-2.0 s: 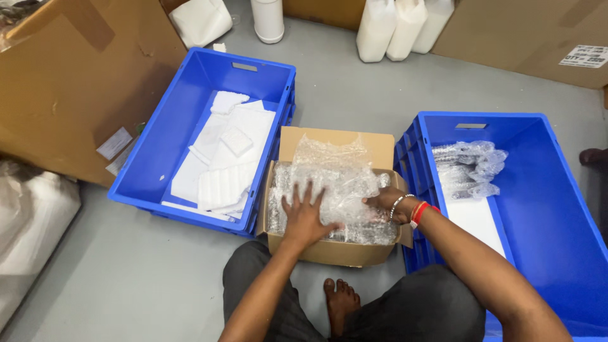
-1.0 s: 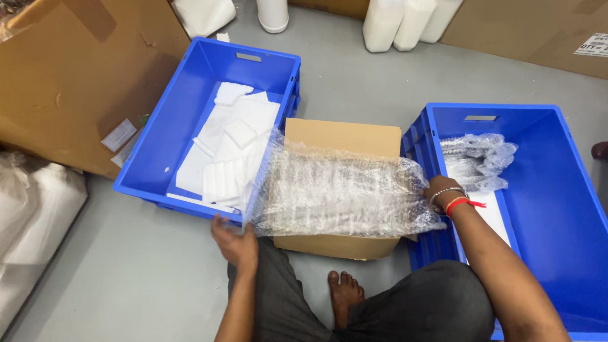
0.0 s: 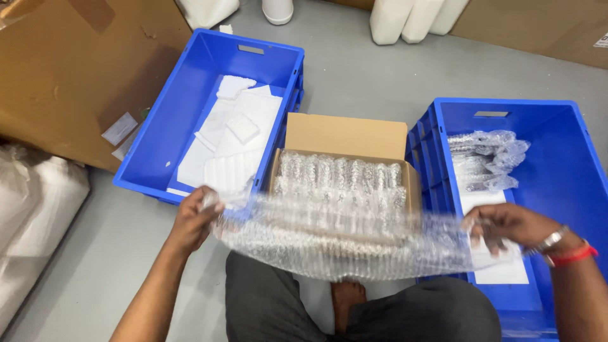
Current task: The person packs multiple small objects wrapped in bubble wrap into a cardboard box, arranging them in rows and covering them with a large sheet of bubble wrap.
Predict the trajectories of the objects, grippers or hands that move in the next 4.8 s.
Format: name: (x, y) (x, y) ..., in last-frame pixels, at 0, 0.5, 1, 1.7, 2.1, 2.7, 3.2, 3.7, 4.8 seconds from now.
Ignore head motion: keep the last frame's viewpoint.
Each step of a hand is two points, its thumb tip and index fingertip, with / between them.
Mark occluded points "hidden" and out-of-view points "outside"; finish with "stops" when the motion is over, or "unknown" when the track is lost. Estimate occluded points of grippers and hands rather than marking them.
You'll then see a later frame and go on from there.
large bubble wrap sheet: (351, 239) (344, 195) (329, 195) (323, 211) (331, 196) (344, 156) (349, 138) (359, 170) (345, 198)
left hand: (221, 212)/(223, 203) (248, 166)/(250, 168) (233, 216)/(239, 200) (267, 210)/(280, 194) (246, 246)/(249, 229) (274, 197)/(209, 161) (311, 222)/(288, 174) (342, 189)/(338, 178) (304, 168)/(282, 147)
right hand: (474, 234)/(463, 231) (413, 171)/(422, 171) (414, 167)/(420, 176) (334, 189)/(333, 140) (354, 156)/(353, 159) (422, 137)/(419, 130) (416, 183)/(423, 170) (440, 253)/(417, 153) (364, 220)/(367, 177)

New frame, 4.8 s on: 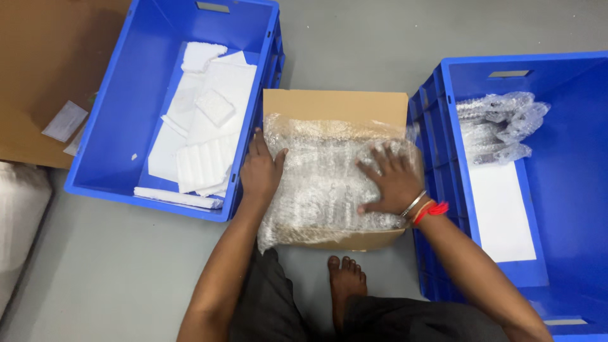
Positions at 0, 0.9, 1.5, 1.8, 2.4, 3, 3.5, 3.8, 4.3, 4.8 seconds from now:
large bubble wrap sheet: (334, 181) (334, 180) (335, 187) (337, 189) (333, 186) (340, 191) stops
bubble-wrapped metal part: hidden hidden hidden hidden hidden hidden (510, 124) (357, 135) (269, 159) (275, 159)
left hand: (284, 153)/(256, 131) (293, 225)/(307, 171) (308, 206)/(294, 147) (306, 205)/(293, 151) (274, 231)/(301, 171) (283, 224)/(298, 175) (301, 189)/(283, 152) (297, 188)/(275, 155) (268, 189)/(247, 168) (255, 172)/(250, 156)
right hand: (357, 206)/(357, 157) (373, 229)/(355, 172) (368, 205)/(370, 148) (367, 205)/(371, 156) (399, 222)/(387, 178) (441, 148)/(441, 136) (502, 140)/(515, 127) (379, 149)/(362, 131) (280, 179)/(268, 167) (283, 177)/(287, 172)

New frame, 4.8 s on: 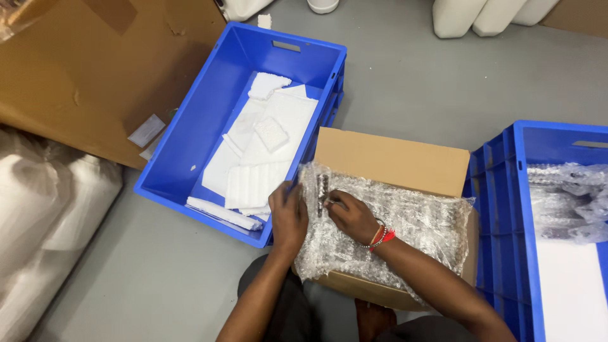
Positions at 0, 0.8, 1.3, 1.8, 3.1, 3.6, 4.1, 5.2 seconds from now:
bubble-wrapped metal part: (321, 191) (320, 189) (317, 186) (316, 186) (316, 180) stops
bubble-wrapped metal part: hidden hidden hidden hidden (571, 263) (384, 182) (330, 184) (333, 183)
bubble-wrapped metal part: hidden hidden hidden hidden hidden (599, 259) (599, 259) (603, 243)
left hand: (300, 201)/(298, 185) (306, 189)/(304, 181) (313, 197)/(307, 185) (318, 193)/(312, 179) (320, 193)/(319, 183) (322, 198)/(321, 184) (320, 197)/(318, 185) (341, 208)/(346, 185)
right hand: (325, 210)/(330, 205) (328, 216)/(331, 212) (326, 222)/(321, 217) (366, 223)/(353, 216) (560, 248)/(584, 235) (389, 203)/(379, 190) (332, 195)/(329, 191) (564, 231)/(602, 237)

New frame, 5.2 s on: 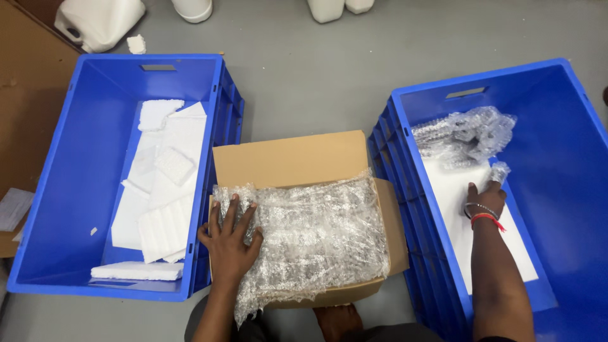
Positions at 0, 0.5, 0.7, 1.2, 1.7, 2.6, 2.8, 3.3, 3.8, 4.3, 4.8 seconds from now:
bubble-wrapped metal part: (494, 181) (513, 153) (449, 152) (270, 209) (265, 208) stops
bubble-wrapped metal part: hidden hidden hidden hidden hidden (438, 127) (441, 126) (419, 147) (278, 206) stops
left hand: (257, 230)/(254, 206) (258, 229)/(254, 205) (257, 227)/(253, 207) (255, 228)/(251, 207) (265, 231)/(263, 205) (270, 228)/(265, 200) (271, 229)/(265, 201) (270, 227)/(263, 204) (267, 228)/(263, 206) (293, 230)/(286, 194) (295, 228)/(289, 194)
right hand: (465, 179)/(493, 175) (499, 163)/(503, 159) (465, 172)/(454, 160) (278, 223)/(275, 211) (268, 229)/(276, 210) (421, 122)/(425, 137) (434, 129)/(430, 133) (419, 167)/(420, 150) (284, 215)/(276, 216) (314, 203)/(302, 200) (465, 132)/(461, 116)

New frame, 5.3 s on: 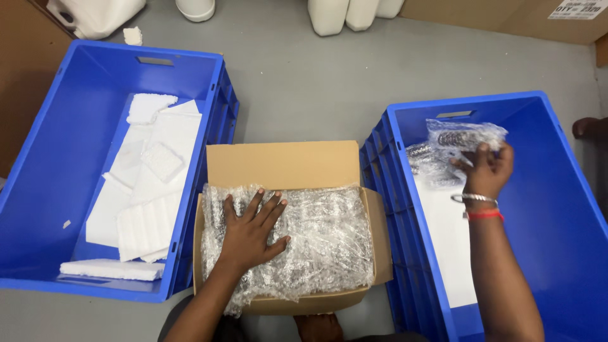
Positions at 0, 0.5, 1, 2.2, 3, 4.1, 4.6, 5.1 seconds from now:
bubble-wrapped metal part: (464, 138) (321, 201) (294, 209) stops
bubble-wrapped metal part: hidden hidden hidden (458, 156) (512, 149) (311, 215) (317, 211) (317, 211)
bubble-wrapped metal part: hidden hidden hidden hidden (481, 169) (481, 169) (481, 165) (510, 160)
left hand: (286, 236)/(282, 201) (277, 227)/(278, 204) (279, 231)/(286, 216) (289, 228)/(296, 210) (292, 228)/(294, 208) (299, 234)/(316, 212) (313, 240)/(316, 215) (314, 238)/(317, 213)
right hand: (482, 144)/(491, 140) (346, 205)/(334, 192) (312, 230)/(308, 223) (446, 154)/(455, 142) (526, 165)/(532, 165) (315, 265)/(312, 237) (473, 151)/(503, 146) (511, 168)/(506, 160)

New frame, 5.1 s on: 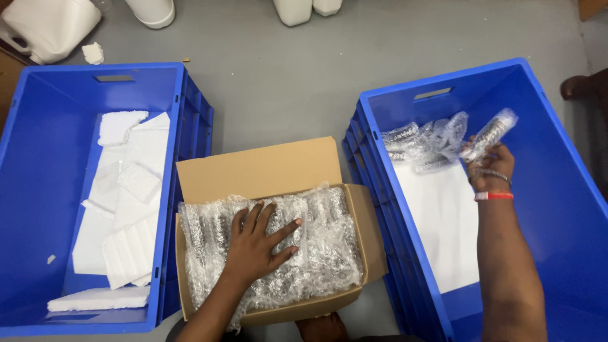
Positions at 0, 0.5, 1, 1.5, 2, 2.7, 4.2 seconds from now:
bubble-wrapped metal part: (489, 136) (408, 189) (312, 217) stops
bubble-wrapped metal part: hidden hidden hidden hidden (447, 150) (475, 152) (329, 215)
left hand: (296, 247)/(296, 221) (306, 247)/(297, 220) (301, 239)/(293, 210) (315, 253)/(321, 214) (324, 255)/(323, 215) (326, 253)/(326, 225) (324, 253)/(317, 216)
right hand: (490, 145)/(486, 136) (406, 203)/(411, 172) (316, 236)/(324, 200) (317, 235)/(320, 217) (438, 151)/(448, 145) (491, 149)/(497, 149) (330, 233)/(337, 207)

